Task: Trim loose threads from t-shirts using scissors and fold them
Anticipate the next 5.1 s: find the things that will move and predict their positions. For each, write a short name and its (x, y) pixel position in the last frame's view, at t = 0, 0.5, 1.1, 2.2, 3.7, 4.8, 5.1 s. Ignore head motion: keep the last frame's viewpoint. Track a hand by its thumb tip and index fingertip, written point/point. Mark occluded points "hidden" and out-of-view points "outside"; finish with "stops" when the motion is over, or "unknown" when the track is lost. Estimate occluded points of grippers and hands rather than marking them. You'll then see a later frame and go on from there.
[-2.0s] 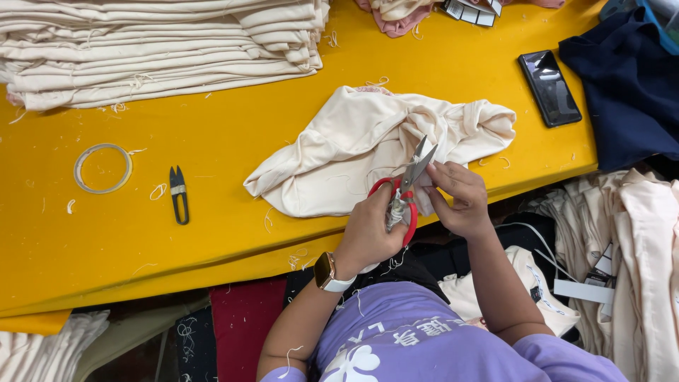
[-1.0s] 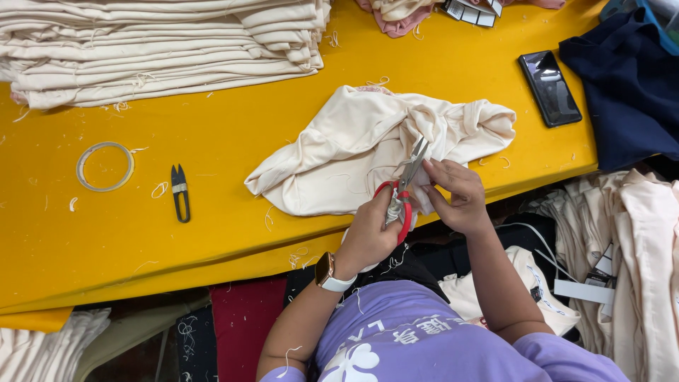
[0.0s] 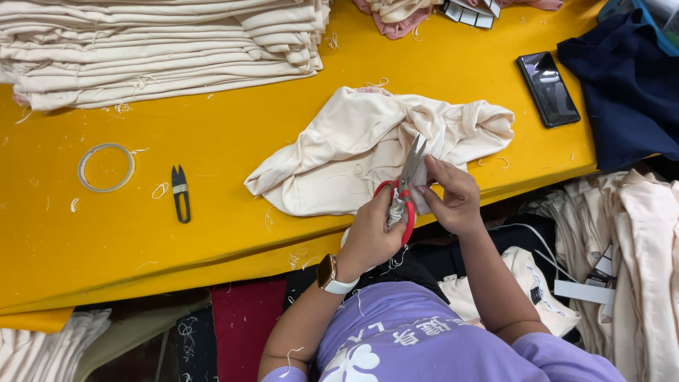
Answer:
red-handled scissors: (403, 185) (385, 183) (98, 99) (202, 210) (332, 195) (370, 197) (372, 198)
cream t-shirt: (377, 150) (377, 151) (366, 147) (389, 115) stops
left hand: (402, 223)/(401, 203) (395, 211)/(402, 177) (144, 87)/(130, 81) (257, 230)/(247, 201) (349, 216)/(343, 194) (362, 226)/(357, 211) (365, 226)/(361, 212)
right hand: (418, 187)/(428, 156) (418, 186)/(426, 157) (395, 220)/(361, 226) (376, 144)/(353, 125) (385, 173)/(399, 157) (397, 180)/(411, 145) (396, 180)/(414, 139)

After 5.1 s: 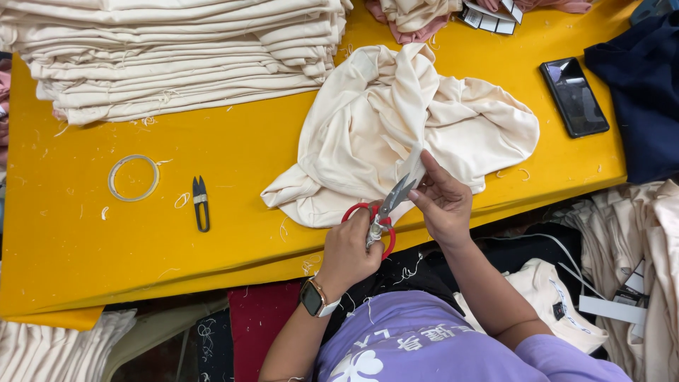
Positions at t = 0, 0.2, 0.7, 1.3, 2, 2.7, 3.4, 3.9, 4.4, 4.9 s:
red-handled scissors: (383, 212) (384, 212) (387, 212) (390, 210) (395, 208) (399, 207) (401, 207) (399, 207) (400, 209) (398, 212)
left hand: (375, 240)/(372, 226) (376, 240)/(373, 225) (377, 243)/(377, 228) (381, 240)/(381, 227) (387, 241)/(386, 223) (392, 241)/(389, 225) (397, 241)/(392, 227) (395, 240)/(391, 225) (396, 242)/(390, 228) (391, 244)/(389, 230)
right hand: (407, 195)/(426, 154) (409, 193)/(429, 152) (414, 187)/(432, 154) (415, 187)/(430, 153) (417, 192)/(433, 157) (420, 192)/(434, 157) (421, 191)/(434, 156) (416, 192)/(430, 156) (425, 190)/(437, 158) (424, 190)/(433, 163)

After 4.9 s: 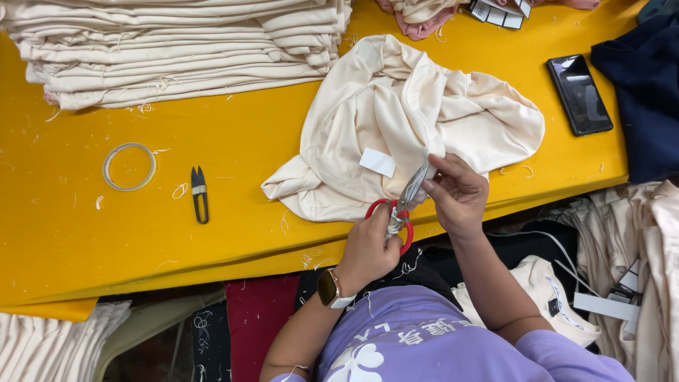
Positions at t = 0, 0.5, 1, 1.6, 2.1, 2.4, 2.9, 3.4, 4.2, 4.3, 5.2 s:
red-handled scissors: (401, 206) (402, 206) (405, 203) (405, 200) (407, 202) (404, 203) (406, 201) (406, 201) (360, 201) (362, 204) (383, 214)
left hand: (393, 238)/(391, 224) (394, 240)/(393, 224) (398, 237)/(394, 222) (397, 235)/(396, 220) (401, 233)/(397, 217) (395, 238)/(395, 222) (400, 236)/(397, 219) (398, 237)/(397, 220) (387, 220)/(374, 205) (385, 226)/(376, 205) (374, 244)/(375, 230)
right hand: (427, 184)/(437, 157) (431, 183)/(438, 160) (426, 187)/(441, 153) (427, 187)/(441, 153) (422, 188)/(438, 151) (429, 185)/(441, 156) (427, 188)/(443, 152) (425, 188)/(442, 149) (399, 189)/(405, 153) (399, 189)/(407, 156) (412, 189)/(420, 162)

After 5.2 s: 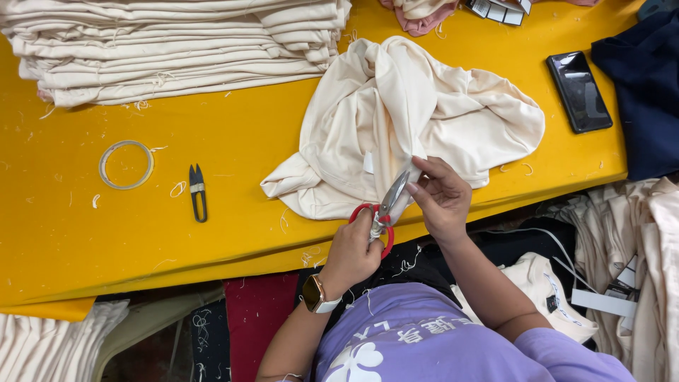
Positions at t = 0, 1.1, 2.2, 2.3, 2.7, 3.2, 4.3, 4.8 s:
red-handled scissors: (383, 211) (391, 207) (393, 202) stops
left hand: (374, 242)/(375, 227) (386, 239)/(385, 225) (388, 234)/(387, 219) (386, 235)/(386, 220) (389, 235)/(386, 218) (387, 237)/(383, 223) (387, 237)/(387, 224) (393, 236)/(390, 221)
right hand: (412, 186)/(421, 159) (417, 187)/(425, 159) (413, 191)/(426, 155) (415, 189)/(427, 157) (410, 191)/(425, 152) (416, 187)/(430, 153) (424, 177)/(432, 156) (414, 185)/(430, 147)

